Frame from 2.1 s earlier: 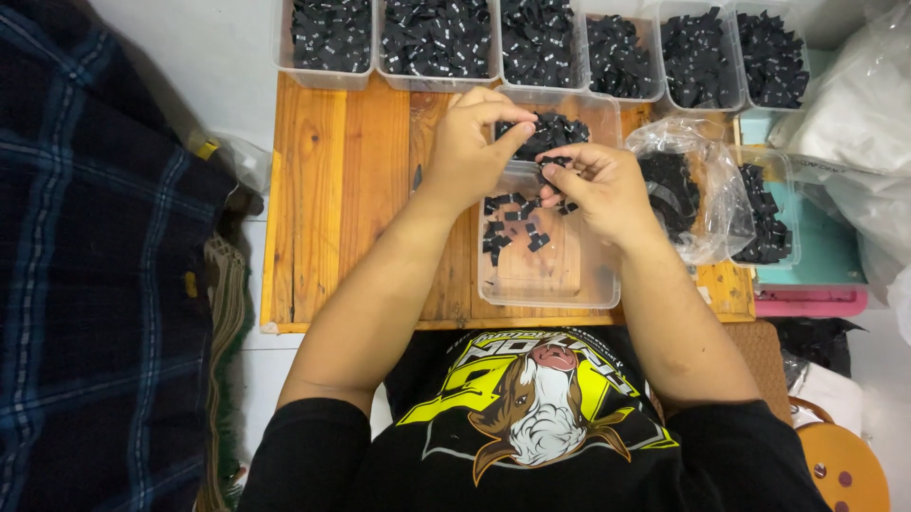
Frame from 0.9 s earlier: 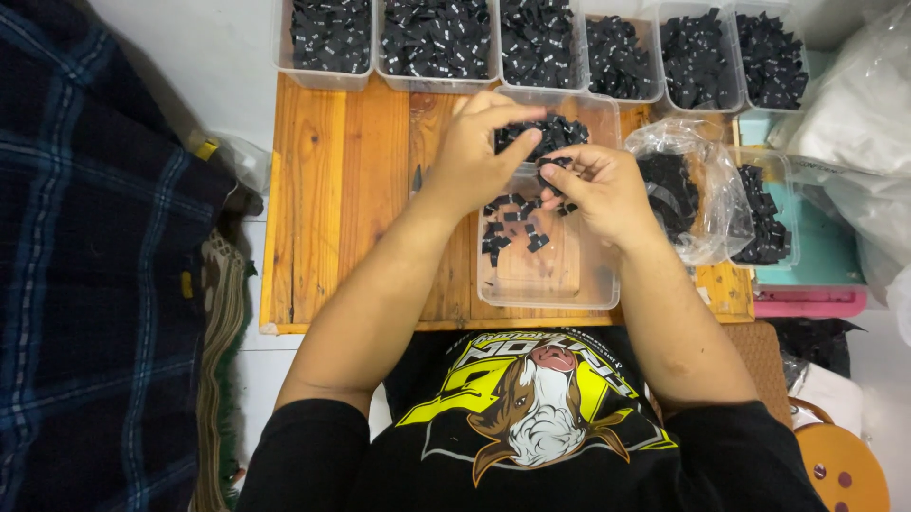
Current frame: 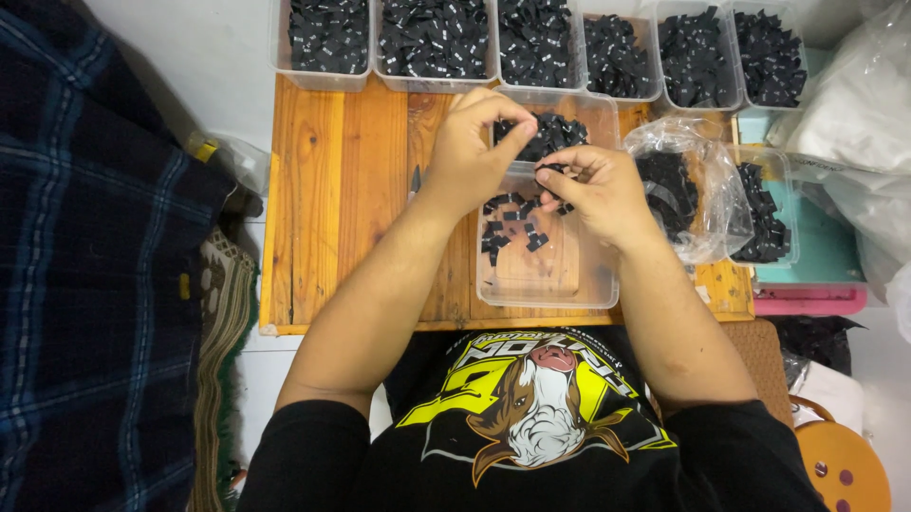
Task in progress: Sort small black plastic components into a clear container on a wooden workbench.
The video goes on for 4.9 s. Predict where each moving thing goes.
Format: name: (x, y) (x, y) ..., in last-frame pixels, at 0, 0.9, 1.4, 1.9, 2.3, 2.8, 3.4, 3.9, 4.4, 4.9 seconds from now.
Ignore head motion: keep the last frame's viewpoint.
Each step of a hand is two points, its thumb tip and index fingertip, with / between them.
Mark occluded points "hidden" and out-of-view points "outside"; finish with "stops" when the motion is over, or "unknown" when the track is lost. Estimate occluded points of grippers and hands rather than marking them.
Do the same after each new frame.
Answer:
left hand: (532, 127)/(533, 123) (555, 166)/(551, 161) (550, 161)/(547, 157) (541, 156)/(542, 150) (525, 123)/(532, 120) (545, 156)/(539, 166) (521, 131)/(535, 106) (542, 169)/(533, 162) (548, 169)/(551, 162) (532, 152)/(541, 138)

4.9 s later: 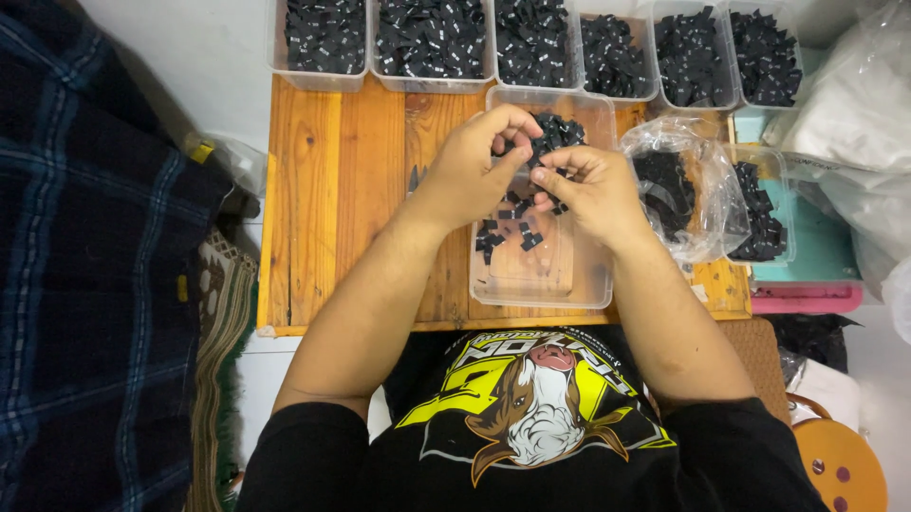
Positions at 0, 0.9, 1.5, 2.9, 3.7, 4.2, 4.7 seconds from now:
bunch of small black components: (559, 174) (559, 176) (555, 180) (575, 176) (562, 202) (562, 181) hidden
left hand: (528, 152)/(538, 137) (529, 165)/(535, 140) (515, 131)/(514, 117) (557, 215)/(540, 218) (555, 222)/(558, 208) (547, 185)/(555, 185) (543, 190)/(547, 184)
right hand: (537, 172)/(537, 165) (530, 181)/(533, 142) (526, 179)/(518, 173) (599, 132)/(561, 143) (602, 141)/(544, 153) (566, 209)/(541, 164) (539, 205)/(547, 160)

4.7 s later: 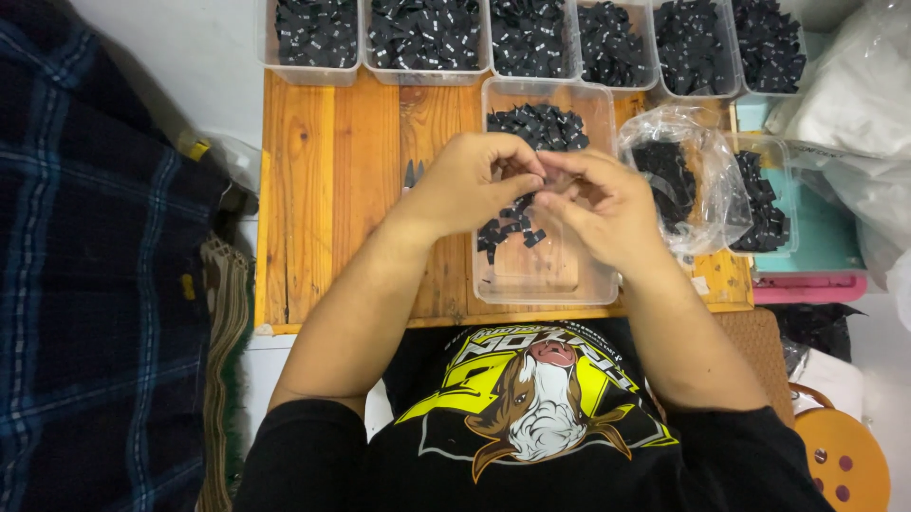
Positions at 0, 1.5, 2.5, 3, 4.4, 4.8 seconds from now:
bunch of small black components: hidden hidden (488, 232) (484, 242) (558, 167) (567, 162)
left hand: (541, 185)/(544, 178) (526, 159)/(535, 138) (511, 137)/(515, 142) (507, 138)/(513, 149) (540, 178)/(541, 169) (529, 147)/(532, 149)
right hand: (537, 200)/(545, 154) (552, 151)/(547, 153) (503, 227)/(496, 198) (492, 254)/(483, 233) (556, 174)/(553, 173) (563, 169)/(560, 165)

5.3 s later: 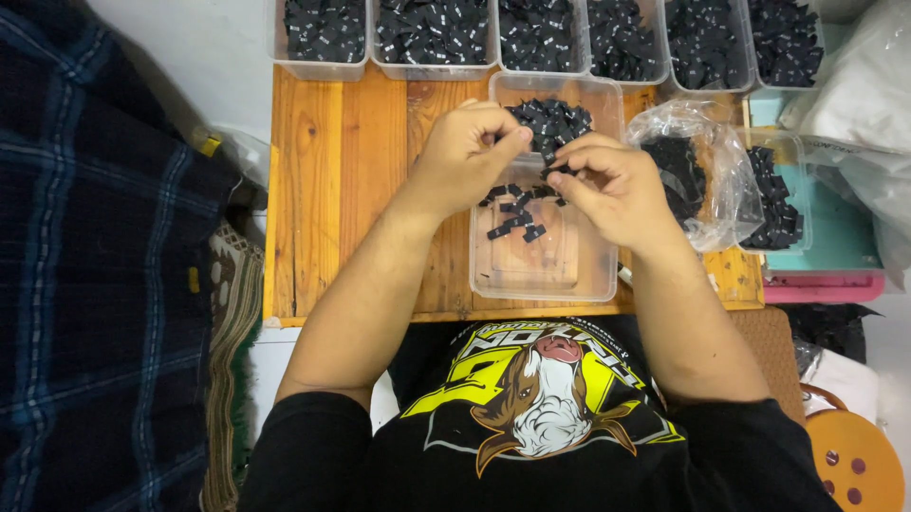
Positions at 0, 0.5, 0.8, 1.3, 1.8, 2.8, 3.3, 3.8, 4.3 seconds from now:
bunch of small black components: (561, 169) (556, 183) (556, 182) (564, 184) (560, 188) (563, 163) (556, 159) (553, 175) (554, 174)
left hand: (529, 134)/(524, 154) (539, 171)/(539, 169) (540, 166)/(537, 166) (546, 166)/(546, 143) (526, 124)/(534, 117) (547, 171)/(544, 169) (529, 160)/(524, 154) (538, 152)/(532, 145) (537, 159)/(534, 151)
right hand: (552, 176)/(566, 176) (550, 190)/(550, 187) (550, 191)/(550, 186) (559, 190)/(559, 186) (551, 192)/(548, 188) (560, 165)/(561, 171) (558, 165)/(570, 179) (547, 178)/(546, 177) (550, 180)/(549, 173)

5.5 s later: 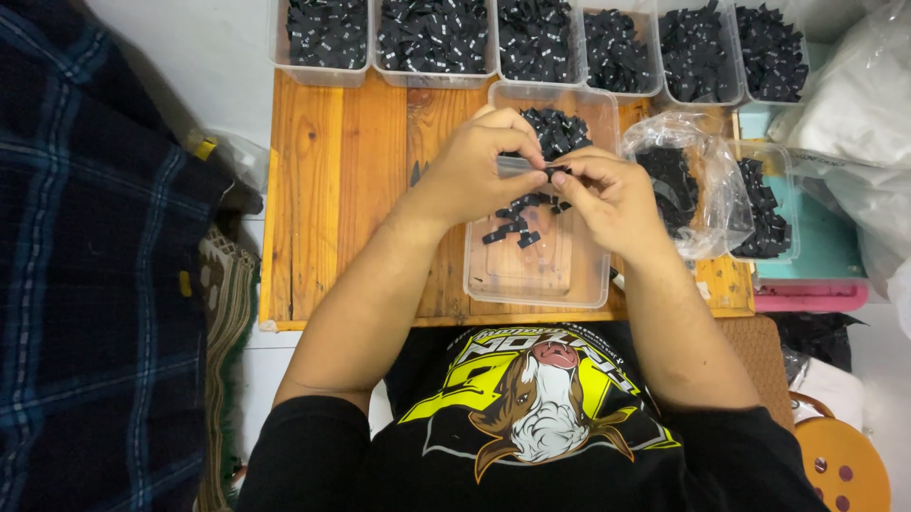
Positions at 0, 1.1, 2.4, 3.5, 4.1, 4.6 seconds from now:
bunch of small black components: (511, 230) (511, 230) (511, 230) (506, 231) (509, 235) (549, 197)
left hand: (547, 178)/(541, 171) (550, 164)/(545, 161) (523, 141)/(541, 131) (528, 145)/(542, 138) (528, 147)/(545, 138) (529, 143)/(541, 148)
right hand: (554, 176)/(551, 179) (550, 177)/(544, 177) (532, 219)/(522, 193) (535, 240)/(504, 213) (532, 240)/(505, 232) (542, 207)/(537, 200)

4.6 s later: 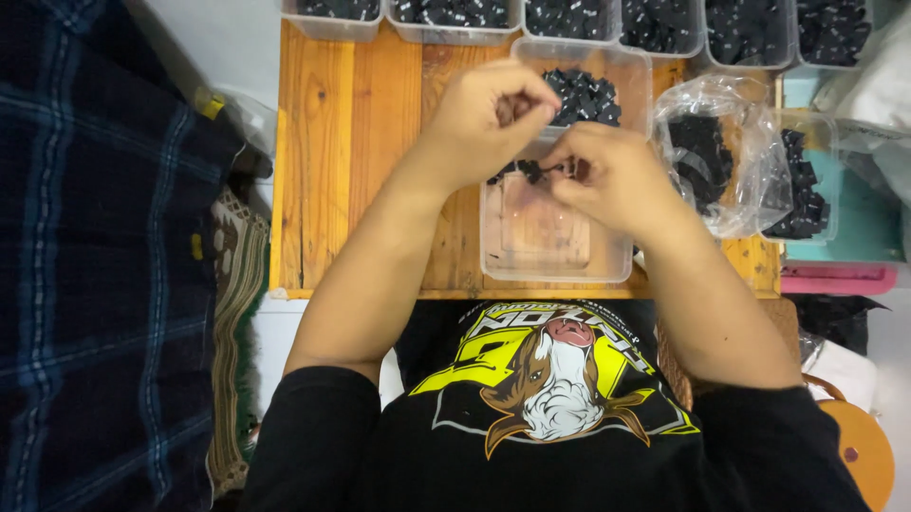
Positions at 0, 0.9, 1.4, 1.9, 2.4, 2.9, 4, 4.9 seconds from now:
bunch of small black components: (565, 168) (591, 142) (585, 136) hidden hidden hidden hidden hidden
left hand: (547, 108)/(560, 113) (549, 107)/(552, 104) (541, 85)/(541, 91) (548, 97)/(554, 83) (540, 96)/(542, 88) (540, 95)/(544, 85) (538, 96)/(542, 88) (539, 98)/(550, 84)
right hand: (557, 179)/(552, 171) (586, 136)/(589, 133) (586, 133)/(587, 127) (570, 150)/(564, 143) (555, 162)/(554, 155) (552, 184)/(551, 177) (551, 184)/(551, 177) (555, 176)/(550, 166)

